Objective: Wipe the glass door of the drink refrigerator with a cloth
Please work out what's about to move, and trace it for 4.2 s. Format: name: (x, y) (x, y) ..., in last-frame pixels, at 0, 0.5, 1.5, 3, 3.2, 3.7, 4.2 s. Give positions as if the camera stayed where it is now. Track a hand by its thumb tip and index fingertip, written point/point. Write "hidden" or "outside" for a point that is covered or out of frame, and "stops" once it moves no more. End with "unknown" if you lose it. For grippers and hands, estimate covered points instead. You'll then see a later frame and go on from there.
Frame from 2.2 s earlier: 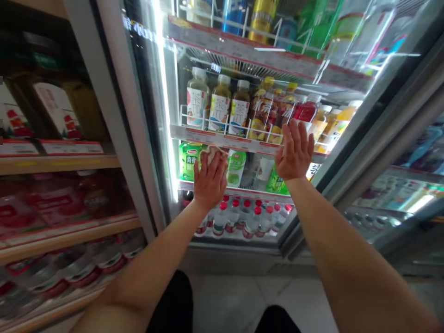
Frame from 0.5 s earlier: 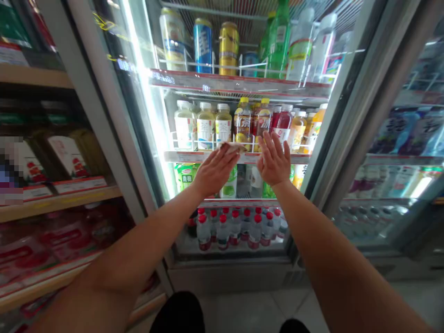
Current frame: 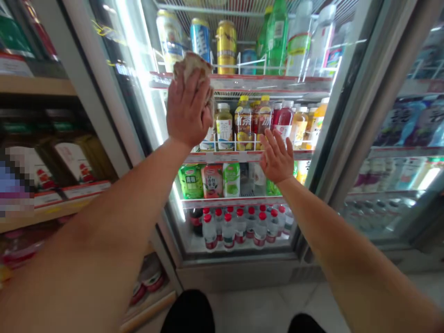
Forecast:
crumpled beige-brown cloth: (194, 76) (183, 78) (220, 78) (120, 86) (155, 86) (238, 70) (225, 44)
left hand: (213, 111)/(205, 81) (202, 106)/(190, 74) (217, 115)/(230, 98) (153, 123)/(136, 89) (176, 128)/(171, 97) (246, 115)/(251, 84) (231, 93)/(235, 56)
right hand: (264, 154)/(259, 137) (263, 120)/(264, 93) (263, 122)/(262, 95) stops

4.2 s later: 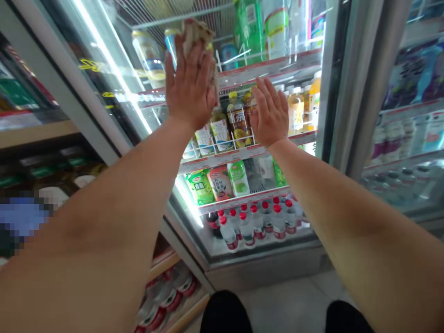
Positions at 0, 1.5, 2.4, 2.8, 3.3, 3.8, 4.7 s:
crumpled beige-brown cloth: (196, 44) (232, 69) (160, 77) (236, 84) (202, 110) (128, 138) (238, 126)
left hand: (215, 93)/(210, 54) (246, 108)/(252, 82) (195, 111)/(185, 82) (251, 119)/(259, 92) (219, 142)/(220, 113) (167, 159)/(143, 132) (247, 155)/(254, 135)

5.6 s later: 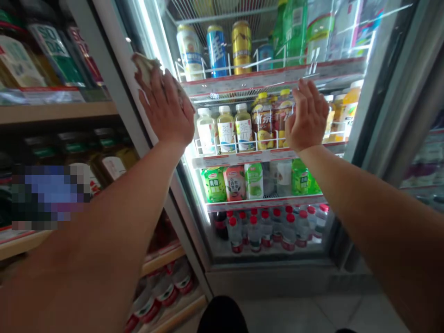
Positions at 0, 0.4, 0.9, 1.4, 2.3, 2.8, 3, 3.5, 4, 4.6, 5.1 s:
crumpled beige-brown cloth: (151, 76) (199, 68) (293, 78) (289, 92) (210, 58) (343, 64) (303, 78) (234, 102) (366, 83) (236, 61) (346, 39)
left hand: (191, 102)/(163, 66) (231, 99)/(215, 69) (313, 122)/(316, 82) (226, 122)/(230, 91) (220, 119)/(214, 87) (217, 121)/(212, 88) (218, 121)/(214, 87) (219, 119)/(213, 86) (222, 119)/(214, 84) (222, 117)/(214, 86) (224, 119)/(216, 87)
right hand: (291, 117)/(289, 89) (288, 113)/(291, 87) (286, 111)/(296, 77) (284, 116)/(292, 86) (210, 92)/(199, 65) (328, 62)/(319, 22) unknown

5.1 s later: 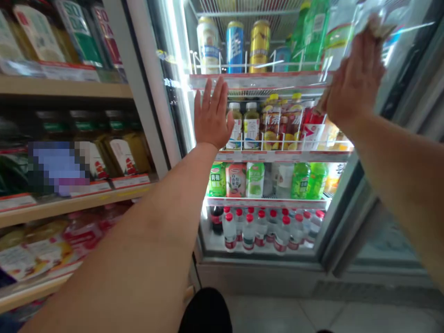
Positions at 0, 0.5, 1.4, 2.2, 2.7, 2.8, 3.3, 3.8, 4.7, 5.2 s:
crumpled beige-brown cloth: (364, 51) (322, 104) (364, 79) (278, 94) (303, 96) (260, 113) (263, 116) (287, 107) (316, 116) (307, 117)
left hand: (235, 115)/(232, 83) (236, 116)/(233, 81) (236, 115)/(226, 86) (228, 141)/(227, 116) (227, 141)/(228, 116) stops
right hand: (343, 68)/(358, 38) (306, 122)/(312, 101) (339, 91)/(351, 68) (270, 122)/(261, 97) (283, 118)/(286, 93) (268, 132)/(257, 112) (267, 135)/(257, 117) (280, 129)/(279, 106) (299, 127)/(309, 102) (292, 131)/(298, 107)

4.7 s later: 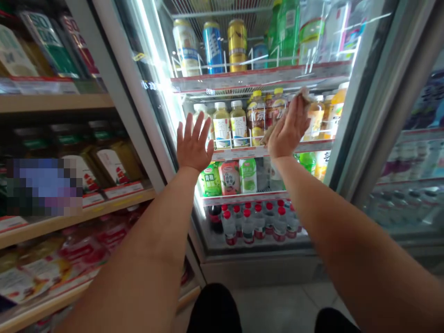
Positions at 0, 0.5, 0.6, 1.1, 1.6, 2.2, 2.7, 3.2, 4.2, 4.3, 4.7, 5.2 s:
crumpled beige-brown cloth: (294, 109) (286, 111) (291, 110) (254, 131) (301, 62) (294, 77) (297, 87) (232, 136) (257, 142) (278, 123) (239, 150) (296, 102)
right hand: (280, 121)/(287, 97) (274, 125)/(277, 102) (280, 124)/(287, 99) (259, 145)/(245, 132) (287, 88)/(288, 63) (277, 105)/(278, 81) (290, 112)/(283, 91) (240, 151)/(220, 141) (263, 158)/(246, 150) (277, 144)/(264, 127) (241, 165)/(226, 154) (282, 126)/(278, 103)

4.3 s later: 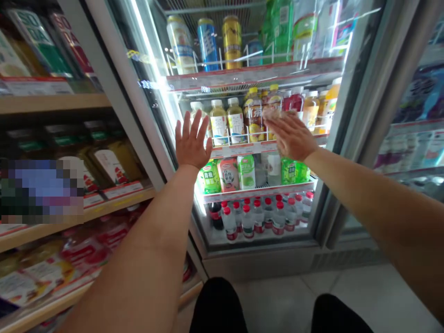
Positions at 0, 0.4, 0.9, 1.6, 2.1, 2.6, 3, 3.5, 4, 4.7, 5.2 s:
crumpled beige-brown cloth: (275, 119) (237, 147) (292, 98) (294, 93) (291, 100) (286, 128) (284, 144) (274, 147) (238, 112) (243, 139) (256, 121)
right hand: (274, 139)/(261, 123) (240, 161)/(224, 151) (278, 122)/(274, 99) (286, 109)/(281, 88) (277, 123)/(276, 103) (278, 147)/(273, 129) (275, 162)/(272, 143) (269, 160)/(264, 142) (239, 135)/(229, 115) (250, 155)/(235, 143) (253, 142)/(244, 121)

